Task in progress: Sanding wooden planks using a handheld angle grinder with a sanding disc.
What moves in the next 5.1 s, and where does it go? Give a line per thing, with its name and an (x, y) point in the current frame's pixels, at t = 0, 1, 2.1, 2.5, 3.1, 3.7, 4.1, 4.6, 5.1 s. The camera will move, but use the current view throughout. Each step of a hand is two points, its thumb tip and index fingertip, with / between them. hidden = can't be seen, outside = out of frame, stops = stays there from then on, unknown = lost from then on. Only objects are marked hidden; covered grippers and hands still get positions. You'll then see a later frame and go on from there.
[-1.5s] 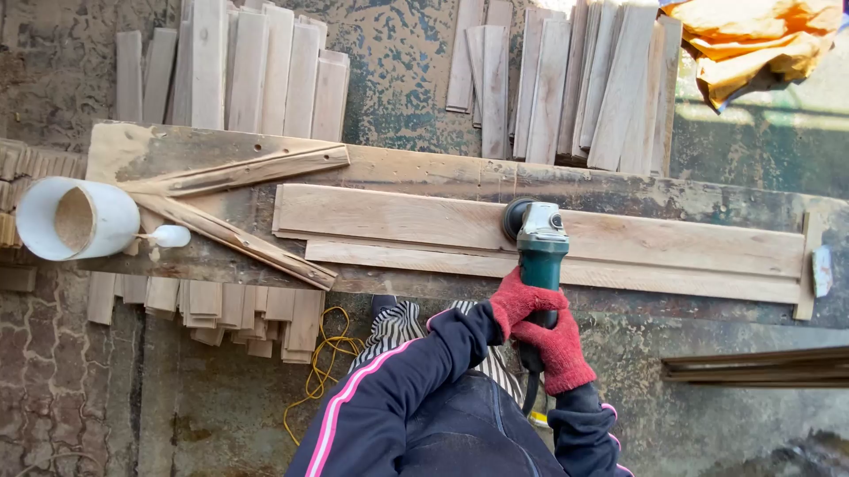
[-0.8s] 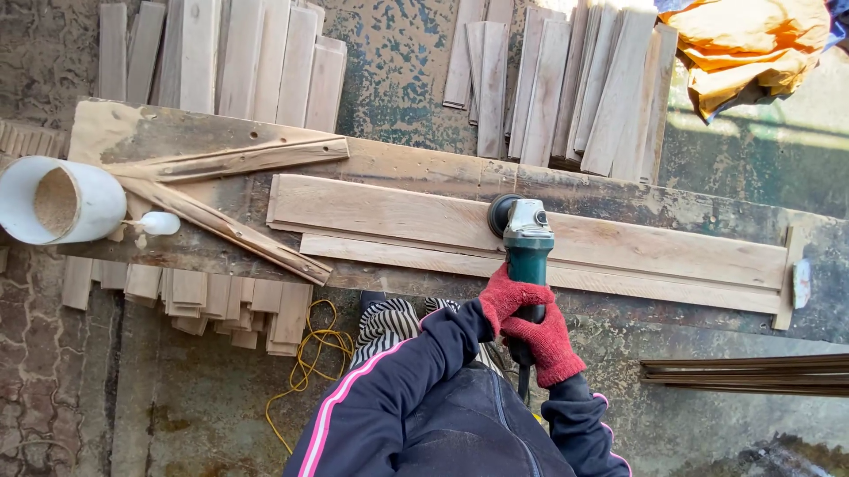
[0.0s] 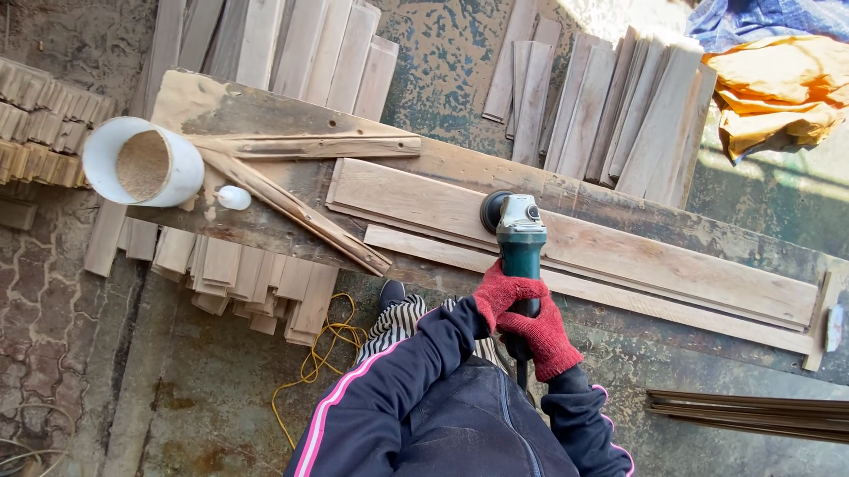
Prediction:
left hand: (556, 288)/(532, 264) (426, 235)/(413, 221) (569, 295)/(550, 277) (520, 278)/(500, 262) (606, 312)/(584, 289) (516, 273)/(498, 253) (420, 242)/(410, 232) (414, 257)/(409, 241) (538, 290)/(520, 274)
right hand: (495, 315)/(517, 302) (356, 280)/(386, 240) (526, 322)/(545, 309) (478, 322)/(497, 288) (545, 329)/(564, 318) (463, 305)/(483, 294) (360, 289)/(388, 268) (357, 297)/(386, 271) (487, 320)/(508, 308)

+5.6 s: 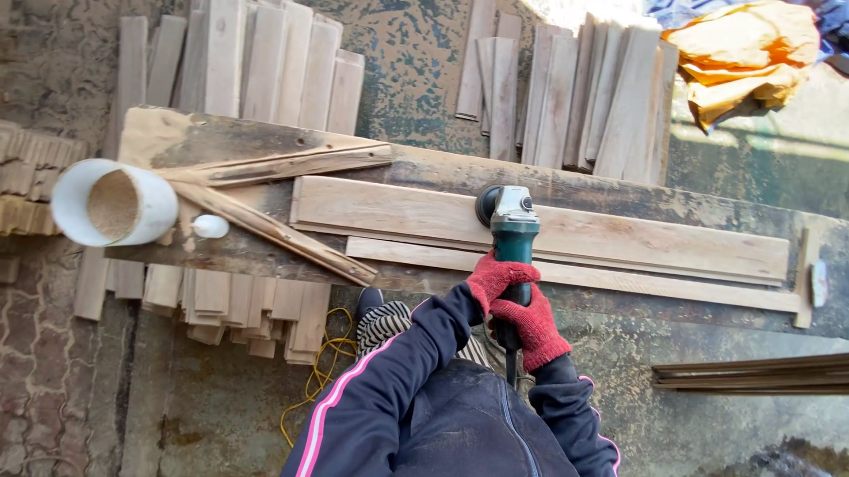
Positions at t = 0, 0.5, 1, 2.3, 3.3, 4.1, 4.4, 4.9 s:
left hand: (543, 277)/(520, 256) (396, 252)/(389, 232) (430, 248)/(419, 237) (559, 294)/(540, 273) (372, 265)/(377, 257) (503, 269)/(484, 253) (377, 245)/(387, 244) (453, 253)/(442, 241)
right hand: (489, 304)/(507, 294) (339, 294)/(365, 271) (379, 299)/(405, 274) (494, 316)/(515, 306) (337, 317)/(360, 282) (452, 316)/(470, 295) (346, 309)/(366, 281) (396, 298)/(418, 281)

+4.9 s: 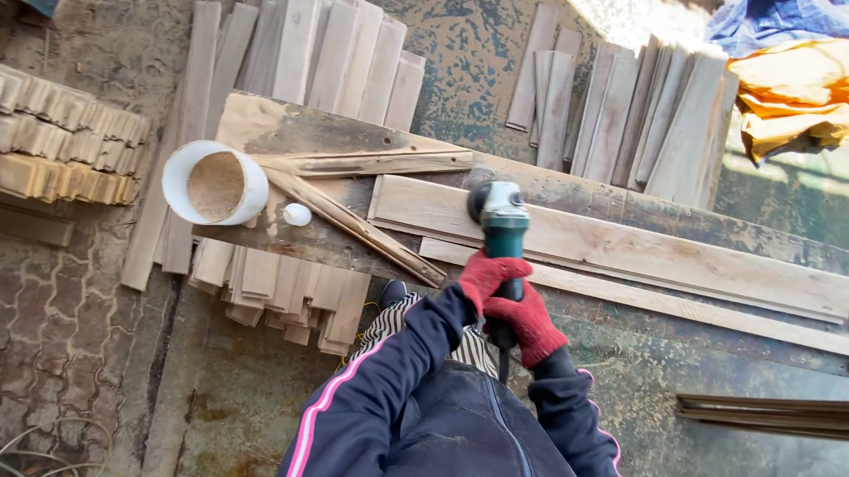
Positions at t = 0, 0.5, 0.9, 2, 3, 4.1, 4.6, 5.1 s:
left hand: (529, 269)/(513, 256) (451, 263)/(445, 252) (545, 265)/(532, 255) (449, 234)/(436, 229) (646, 314)/(628, 294) (426, 232)/(417, 228) (581, 281)/(563, 264) (574, 292)/(556, 276)
right hand: (475, 308)/(494, 293) (409, 308)/(426, 277) (508, 320)/(522, 302) (414, 299)/(433, 279) (589, 346)/(602, 338) (390, 300)/(408, 281) (523, 321)/(539, 313) (520, 342)/(536, 325)

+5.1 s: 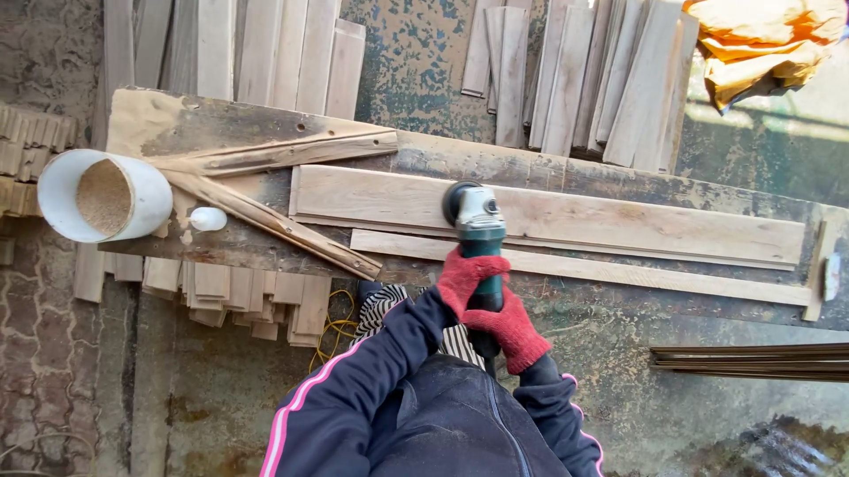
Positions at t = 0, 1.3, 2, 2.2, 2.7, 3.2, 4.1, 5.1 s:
left hand: (510, 264)/(495, 249) (437, 235)/(430, 229) (555, 278)/(537, 263) (520, 273)/(500, 261) (557, 284)/(542, 270) (514, 263)/(500, 255) (459, 239)/(442, 228) (467, 239)/(455, 229)
right hand: (455, 322)/(475, 302) (411, 305)/(427, 279) (496, 330)/(513, 310) (470, 337)/(486, 309) (500, 334)/(518, 314) (470, 325)/(482, 301) (410, 308)/(431, 287) (416, 297)/(439, 283)

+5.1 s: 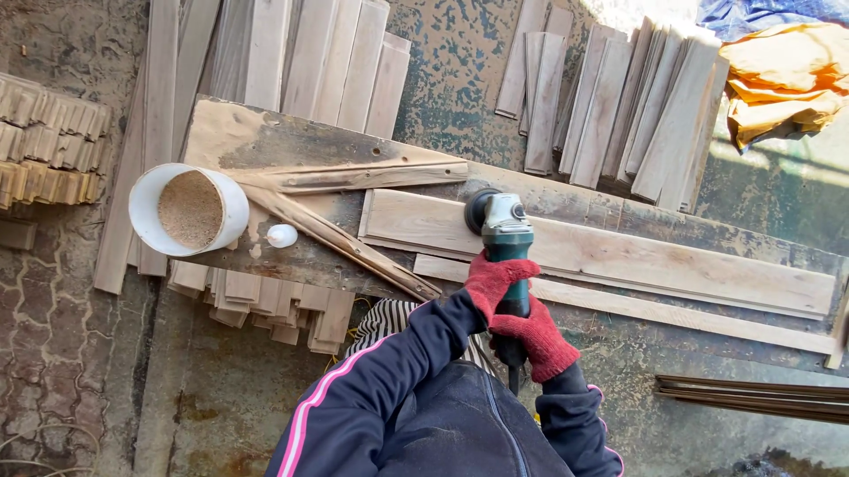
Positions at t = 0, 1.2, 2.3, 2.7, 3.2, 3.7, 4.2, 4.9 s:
left hand: (532, 269)/(515, 255) (629, 308)/(604, 287) (440, 246)/(422, 239) (584, 288)/(564, 270) (621, 302)/(594, 281) (467, 253)/(450, 247) (457, 260)/(439, 250) (654, 325)/(617, 299)
right hand: (482, 322)/(500, 308) (569, 343)/(582, 333) (410, 326)/(425, 294) (535, 333)/(548, 321) (566, 343)/(576, 330) (432, 330)/(445, 302) (420, 336)/(435, 308) (577, 355)/(588, 344)

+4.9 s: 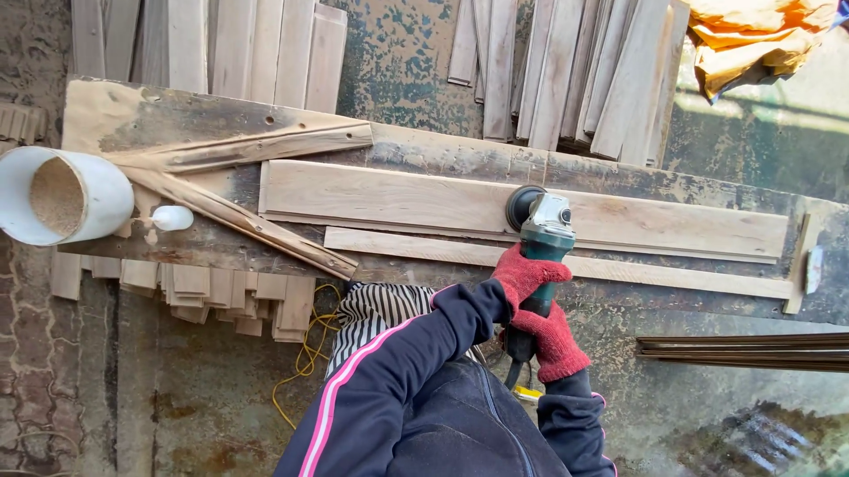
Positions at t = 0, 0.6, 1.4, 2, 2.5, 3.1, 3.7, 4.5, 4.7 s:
left hand: (578, 277)/(549, 254) (415, 250)/(402, 237) (543, 254)/(521, 237) (533, 253)/(515, 244) (587, 275)/(555, 255) (578, 278)/(552, 257) (589, 281)/(565, 260) (470, 239)/(451, 237) (510, 244)/(488, 236)
right hand: (499, 317)/(514, 305) (367, 326)/(390, 297) (488, 312)/(504, 293) (494, 321)/(505, 295) (520, 319)/(534, 304) (514, 324)/(527, 304) (528, 324)/(540, 309) (448, 312)/(457, 285) (484, 309)/(492, 285)

